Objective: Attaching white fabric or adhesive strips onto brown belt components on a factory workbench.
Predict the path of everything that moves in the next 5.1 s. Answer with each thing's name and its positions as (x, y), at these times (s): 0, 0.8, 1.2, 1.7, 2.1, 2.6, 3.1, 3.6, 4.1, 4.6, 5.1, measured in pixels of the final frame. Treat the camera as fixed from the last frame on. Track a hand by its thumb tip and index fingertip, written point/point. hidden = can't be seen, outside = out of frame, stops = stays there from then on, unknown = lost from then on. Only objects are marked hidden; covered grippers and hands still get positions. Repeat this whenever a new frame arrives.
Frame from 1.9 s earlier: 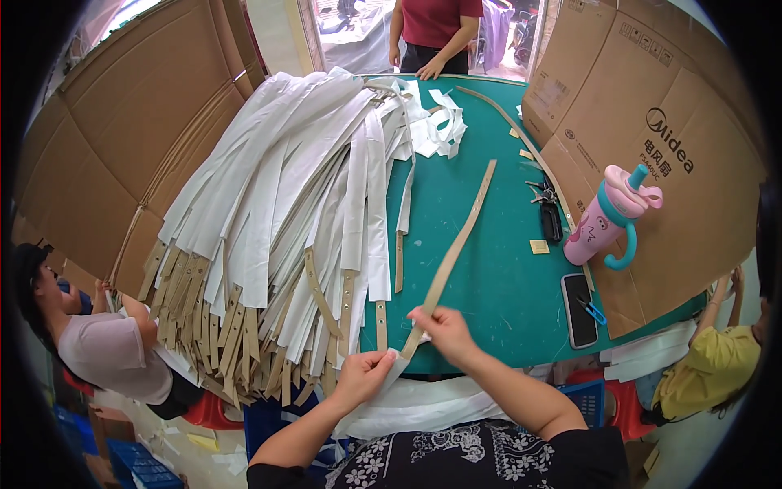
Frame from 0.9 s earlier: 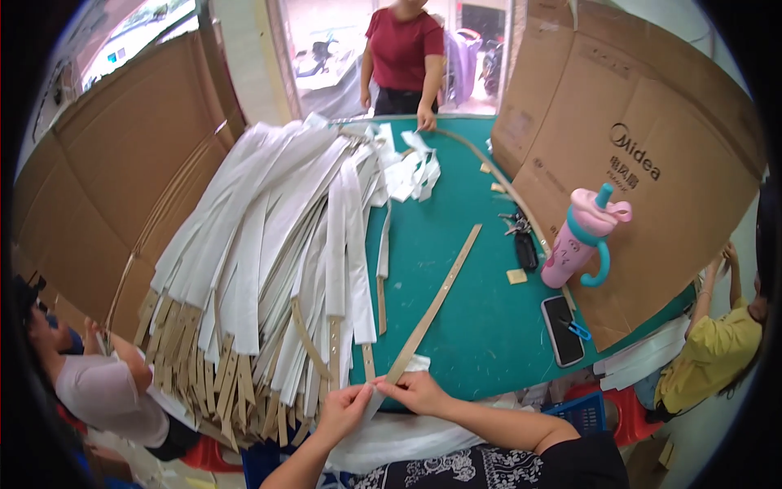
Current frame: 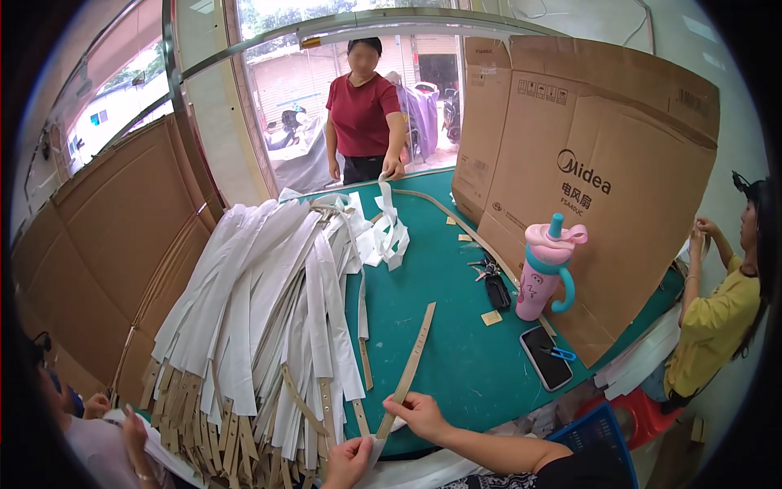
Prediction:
tan belt with eyelets: (403, 386) (434, 418) (431, 405) (394, 365) (407, 351) (471, 312) (414, 344) (407, 362) (393, 374) (409, 408) (411, 378)
white fabric sleeve: (373, 455) (384, 475) (383, 457) (349, 450) (382, 423) (403, 408) (373, 437) (378, 443) (370, 442) (390, 447) (389, 434)
left hand: (371, 443)/(373, 447) (387, 462)/(386, 460) (387, 443)/(386, 441) (358, 417)/(358, 417) (383, 403)/(374, 405) outside outside (388, 419)/(390, 417) (372, 421)/(379, 422) (388, 434)/(390, 434) (385, 423)/(388, 423)
right hand: (386, 406)/(383, 406) (419, 438)/(419, 433) (419, 413)/(422, 408) (376, 389)/(386, 383) (385, 395)/(385, 391) (453, 322)/(455, 320) (395, 375)/(396, 372) (391, 398)/(390, 398) (382, 405)/(378, 407) (423, 348)/(414, 367) (408, 374)/(386, 393)

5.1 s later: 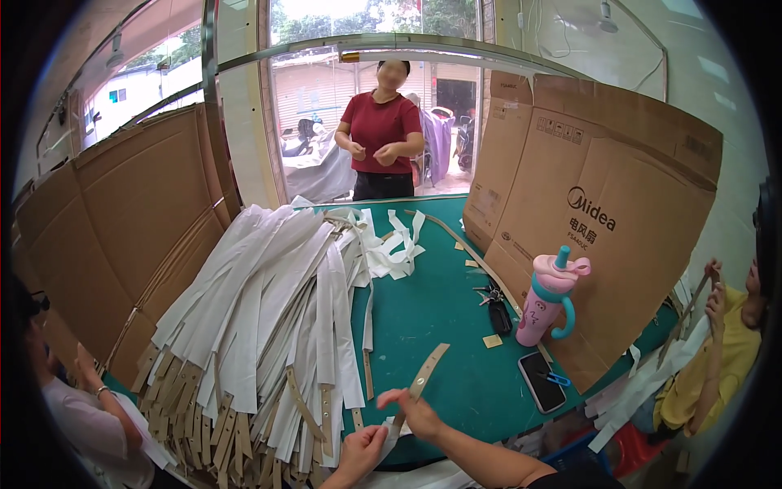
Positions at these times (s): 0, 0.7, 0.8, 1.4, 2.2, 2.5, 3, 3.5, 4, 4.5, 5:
tan belt with eyelets: (415, 389) (390, 395) (395, 398) (406, 367) hidden hidden hidden hidden hidden hidden hidden
white fabric sleeve: (386, 443) (377, 439) (374, 438) (385, 408) outside outside hidden hidden hidden hidden hidden
tan belt with eyelets: (489, 269) (489, 269) (489, 269) (489, 269) (489, 269) (489, 269) (489, 269) (495, 280) (491, 280) (498, 270) (443, 261)
black key pouch with keys: (499, 313) (499, 313) (499, 313) (499, 313) (499, 313) (499, 313) (499, 313) (499, 313) (499, 313) (495, 313) (482, 314)
left hand: (384, 431)/(385, 432) (374, 428)/(380, 430) (371, 428)/(373, 430) (380, 400)/(382, 404) outside outside (395, 439)/(390, 432) (363, 431)/(354, 416) (385, 412)/(381, 396) (364, 415)/(358, 403) (392, 400)/(389, 384)
right hand: (412, 385)/(389, 401) (376, 405)/(353, 415) (407, 374)/(384, 378) (393, 370)/(368, 367) (587, 434)/(584, 436) (569, 451)/(575, 456) (485, 326)/(487, 320) (500, 288)/(503, 291) (493, 288)/(495, 289) (501, 281)/(505, 279) (432, 246)/(430, 249)

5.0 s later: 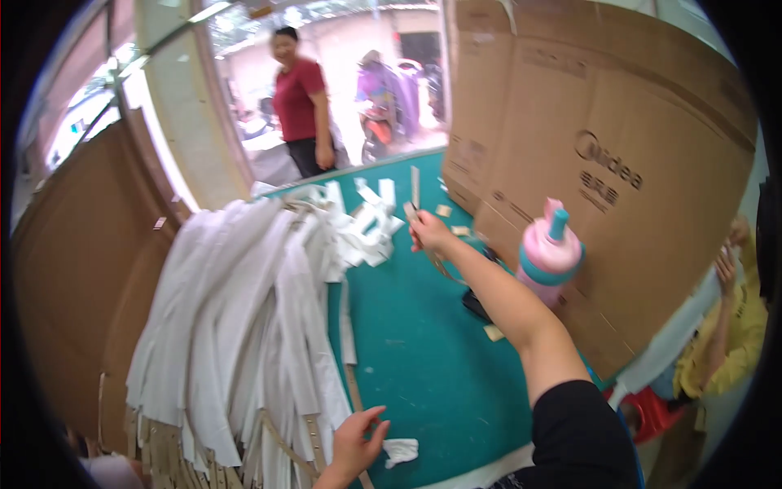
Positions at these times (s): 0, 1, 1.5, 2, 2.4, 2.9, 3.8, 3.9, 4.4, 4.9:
tan belt with eyelets: (425, 238) (338, 385) (305, 409) (282, 424) (269, 433) (299, 446) (348, 467) (352, 474) (390, 480) (433, 480)
white fabric sleeve: hidden hidden hidden (356, 251) (356, 251) (368, 269) (394, 326) (397, 326) (361, 386) (364, 397)
left hand: (386, 427)/(379, 409) (337, 396)/(324, 388) unknown
right hand: (409, 221)/(408, 225) outside (406, 317)/(406, 315) (377, 296)/(382, 293) (355, 268)/(367, 268) (387, 271)/(380, 268) (416, 354)/(403, 341) (417, 357)/(406, 342) (418, 420)/(397, 406) (410, 448)/(408, 440)

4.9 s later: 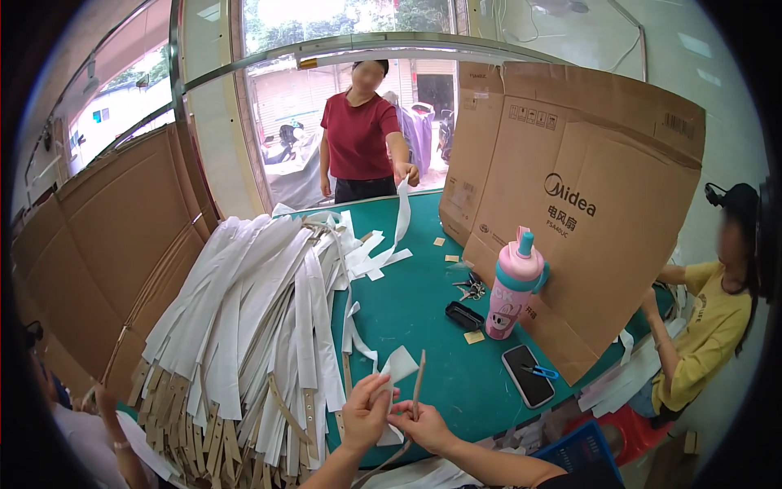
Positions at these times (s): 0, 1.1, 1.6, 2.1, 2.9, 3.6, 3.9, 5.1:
tan belt with eyelets: (408, 440) (391, 414) (397, 448) (407, 451) (394, 439) (389, 439) (405, 438) (357, 471)
white fabric sleeve: (360, 345) (374, 420) (285, 395) (299, 414) (323, 442) (308, 454) (315, 457) hidden
left hand: (386, 395)/(384, 376) (356, 389)/(370, 389) (140, 365)/(143, 357) (132, 441)/(142, 450) (364, 422)/(363, 418) (370, 442)/(366, 439) (373, 447)/(369, 447) unknown
right hand: (391, 417)/(391, 412) (379, 423)/(385, 427) (410, 398)/(390, 408) (437, 383)/(430, 391) (419, 399)/(416, 394) (408, 414)/(408, 411) (411, 418)/(415, 418) (421, 437)/(431, 428)

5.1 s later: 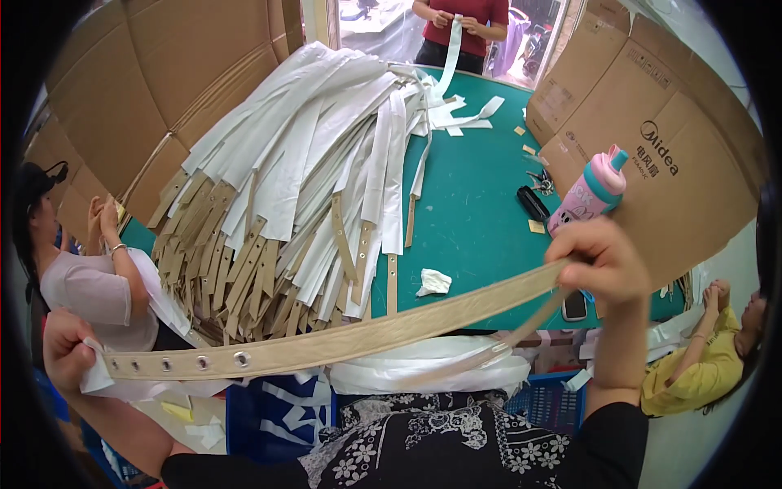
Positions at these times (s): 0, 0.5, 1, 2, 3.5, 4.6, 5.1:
tan belt with eyelets: (458, 312) (545, 254) (534, 276) (544, 257) (462, 283) (460, 282) (462, 245)
white fabric sleeve: (98, 370) (327, 350) (386, 328) (398, 318) (410, 313) (418, 307) (413, 287)
left hand: (82, 345)/(84, 341) (357, 323)/(361, 328) (396, 318)/(406, 318) (403, 304)/(407, 308) (415, 299)/(415, 306) (420, 298)/(416, 312) (428, 258)/(434, 273)
right hand: (557, 277)/(556, 274) (607, 247)/(605, 240) (564, 241)/(564, 239) (566, 244)/(565, 243) (477, 278)/(486, 279) (478, 275)/(479, 276) (477, 237)/(482, 240)

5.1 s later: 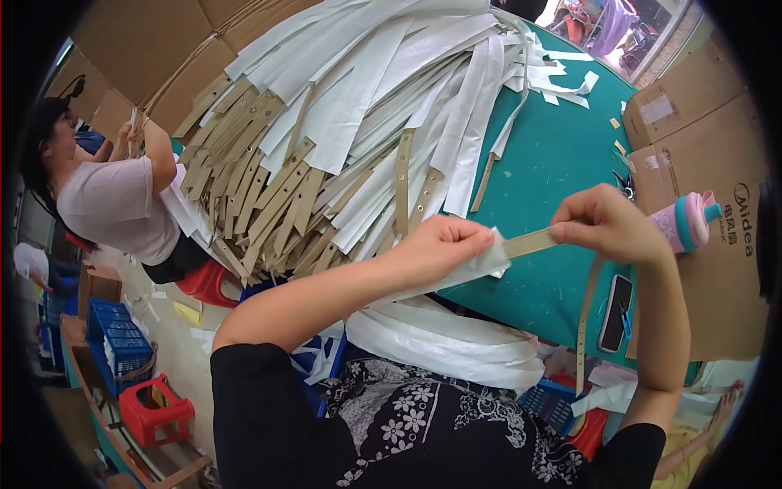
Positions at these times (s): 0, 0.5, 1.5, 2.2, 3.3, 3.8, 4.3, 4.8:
tan belt with eyelets: (538, 241) (517, 262) (509, 302) (496, 300) (580, 315) (486, 304) (492, 244) (485, 259)
white fabric sleeve: (464, 269) (445, 266) (449, 303) (448, 297) (444, 316) (430, 294) (425, 254) (427, 271)
left hand: (493, 241)/(493, 259) (457, 252)/(448, 271) (457, 287)/(457, 296) (455, 289)/(456, 297) (456, 302)/(454, 304) (432, 289)/(426, 284) (430, 242)/(426, 246) (424, 256)/(419, 258)
right hand: (559, 239)/(562, 243) (538, 267)/(538, 272) (534, 300)/(539, 297) (519, 299)/(520, 297) (486, 308)/(483, 288) (515, 313)/(512, 315) (517, 241)/(526, 260) (516, 256)/(523, 261)

